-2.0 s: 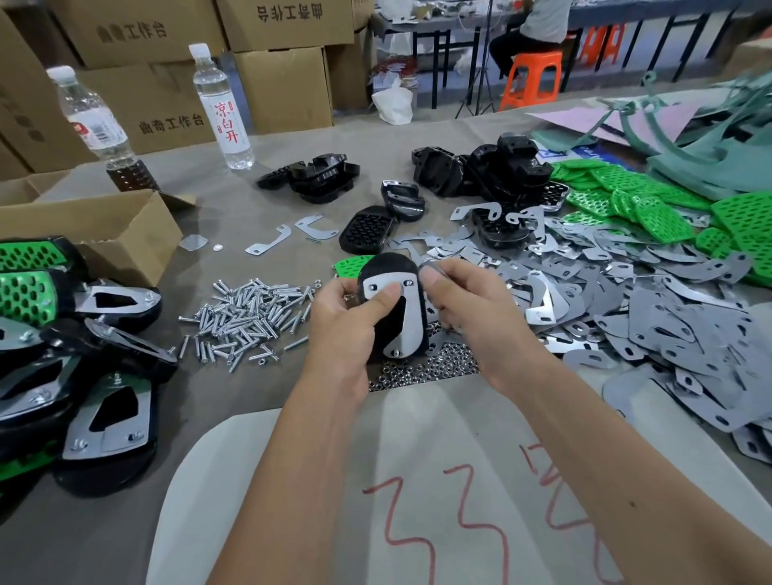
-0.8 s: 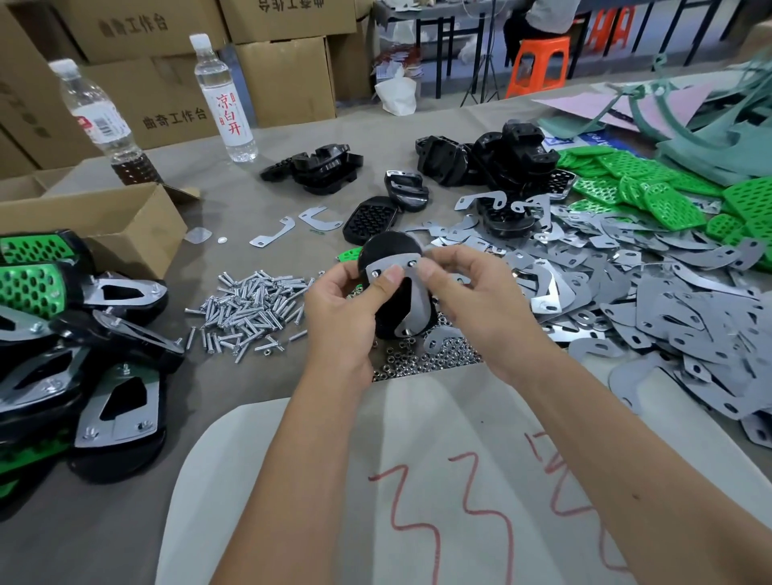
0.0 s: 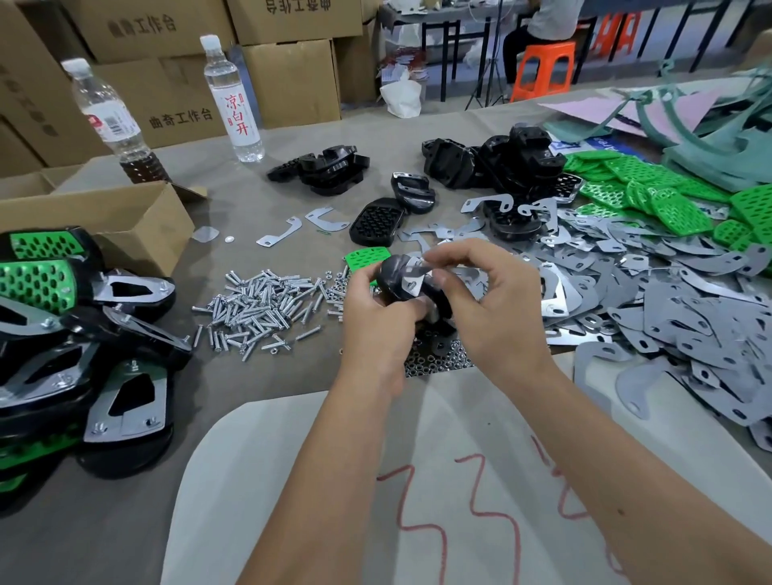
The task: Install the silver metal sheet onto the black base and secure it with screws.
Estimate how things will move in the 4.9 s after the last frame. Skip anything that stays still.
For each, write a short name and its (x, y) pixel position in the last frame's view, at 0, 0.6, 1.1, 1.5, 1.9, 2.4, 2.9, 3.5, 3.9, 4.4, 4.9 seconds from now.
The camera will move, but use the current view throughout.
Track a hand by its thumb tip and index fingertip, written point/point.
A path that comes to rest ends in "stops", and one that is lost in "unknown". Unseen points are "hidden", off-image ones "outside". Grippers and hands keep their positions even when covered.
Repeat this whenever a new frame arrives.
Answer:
black base with silver metal plate: (410, 287) (395, 280) (393, 280) (405, 270) (399, 276) (359, 283) (398, 306) (402, 308) (407, 308) (404, 311) (408, 316)
left hand: (438, 309)/(406, 267) (422, 292)/(387, 262) (382, 278)/(372, 266) (377, 262)/(378, 252) (396, 274)/(392, 256) (357, 271)/(355, 261) (404, 294)/(405, 279) (411, 295)/(412, 277) (416, 298)/(419, 276) (414, 296)/(419, 281) (416, 300)/(423, 284)
right hand: (444, 276)/(429, 258) (438, 286)/(422, 287) (432, 268)/(435, 242) (444, 261)/(444, 272) (441, 266)/(439, 278) (412, 336)/(414, 337) (431, 279)/(430, 266) (423, 287)/(423, 276) (421, 286)/(427, 278) (424, 290)/(424, 280) (427, 294)/(432, 286)

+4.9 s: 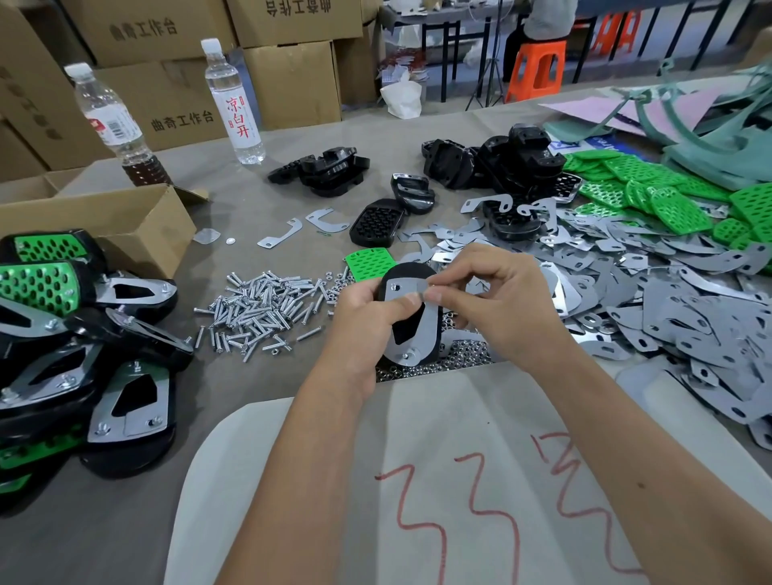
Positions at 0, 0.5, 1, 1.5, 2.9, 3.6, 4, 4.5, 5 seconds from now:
black base with silver metal plate: (408, 316) (408, 318) (410, 320) (406, 314) (406, 315) (394, 306) (394, 305) (398, 317) (395, 321)
small silver nut: hidden hidden hidden (425, 287) hidden (409, 276) (407, 277) hidden hidden
left hand: (416, 300)/(423, 284) (418, 302)/(425, 288) (420, 306)/(427, 291) (413, 297)/(418, 287) (414, 298)/(419, 286) (401, 290)/(405, 281) (398, 291)/(402, 285) (413, 296)/(409, 293) (397, 306)/(408, 300)
right hand: (427, 295)/(432, 287) (433, 298)/(429, 286) (436, 301)/(434, 292) (442, 279)/(434, 272) (428, 289)/(424, 282) (436, 273)/(445, 299) (465, 244)/(471, 308) (425, 296)/(426, 295) (416, 288)/(424, 295)

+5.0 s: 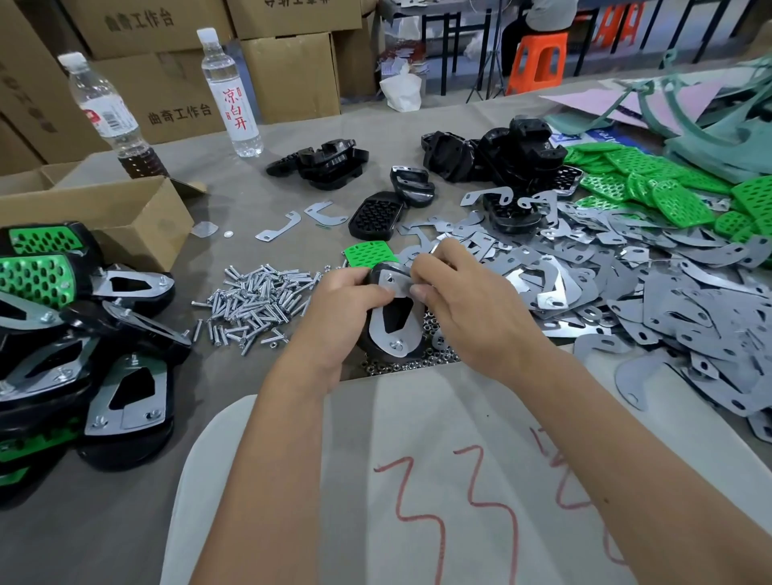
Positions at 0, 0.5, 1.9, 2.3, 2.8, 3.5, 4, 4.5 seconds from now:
black base with silver metal plate: (394, 314) (412, 298) (389, 317) (404, 331) (401, 332) (394, 332) (395, 321) (394, 324)
left hand: (396, 298)/(407, 292) (412, 288)/(425, 274) (390, 299)/(398, 291) (409, 312)/(402, 294) (407, 313)/(407, 291) (397, 314)/(405, 288) (393, 307)/(400, 289) (392, 307)/(397, 289)
right hand: (415, 280)/(424, 288) (438, 252)/(448, 276) (433, 275)/(432, 266) (418, 292)/(410, 284) (414, 293)/(407, 285) (412, 304)/(399, 285) (448, 246)/(440, 301) (431, 251)/(396, 270)

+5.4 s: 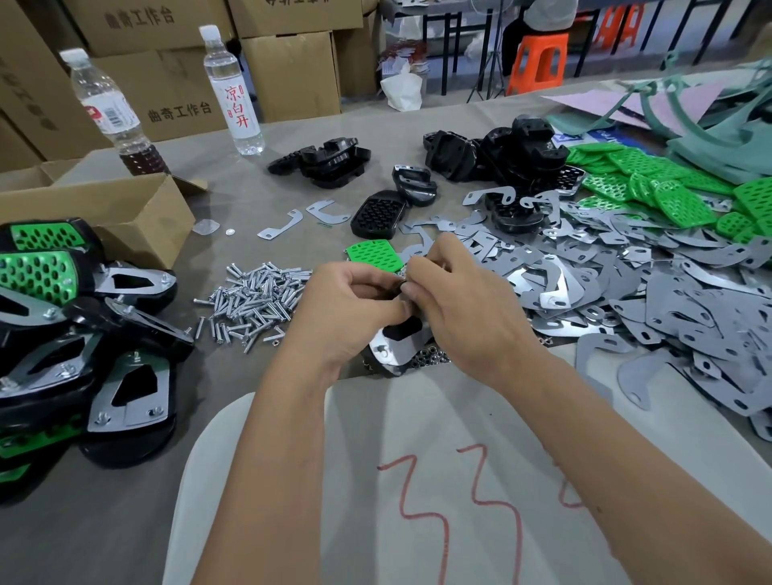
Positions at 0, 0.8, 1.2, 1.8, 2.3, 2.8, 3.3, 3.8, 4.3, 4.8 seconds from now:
black base with silver metal plate: (399, 334) (343, 264) (371, 276) (387, 274) (382, 266) (358, 267) (370, 271) (379, 274) (387, 276) (378, 272)
small silver nut: hidden hidden (430, 271) (413, 295) (409, 291) (405, 287) (402, 284) hidden hidden hidden
left hand: (405, 312)/(407, 291) (334, 244)/(332, 261) (386, 293)/(374, 272) (403, 296)/(376, 270) (399, 285)/(369, 263) (377, 281)/(350, 265) (387, 286)/(356, 265) (397, 282)/(370, 264) (388, 278)/(371, 269) (379, 273)/(361, 269)
right hand: (408, 278)/(420, 288) (413, 333)/(429, 328) (429, 282)/(433, 270) (413, 304)/(416, 292) (412, 299)/(409, 281) (454, 243)/(451, 311) (419, 279)/(426, 286) (414, 296)/(417, 299) (414, 287)/(436, 301) (424, 292)/(419, 295)

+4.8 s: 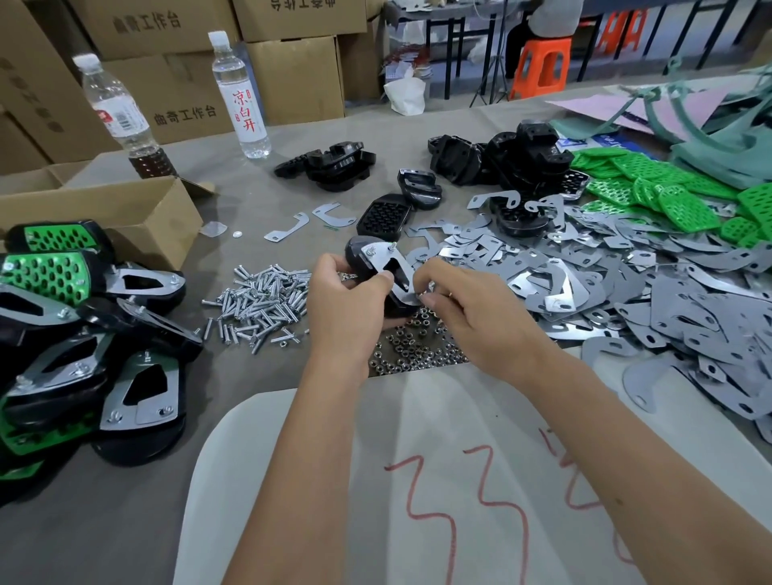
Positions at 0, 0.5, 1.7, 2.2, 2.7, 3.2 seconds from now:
black base with silver metal plate: (385, 275) (392, 278) (400, 278) (400, 275) (398, 266) (51, 243)
left hand: (386, 276)/(367, 271) (394, 279)/(376, 271) (416, 283)/(389, 279) (416, 281)/(389, 278) (417, 273)/(387, 274) (30, 229)/outside
right hand: (430, 295)/(425, 297) (419, 288)/(441, 303) (437, 284)/(447, 294) (436, 284)/(456, 300) (438, 266)/(447, 282) (78, 277)/(68, 228)

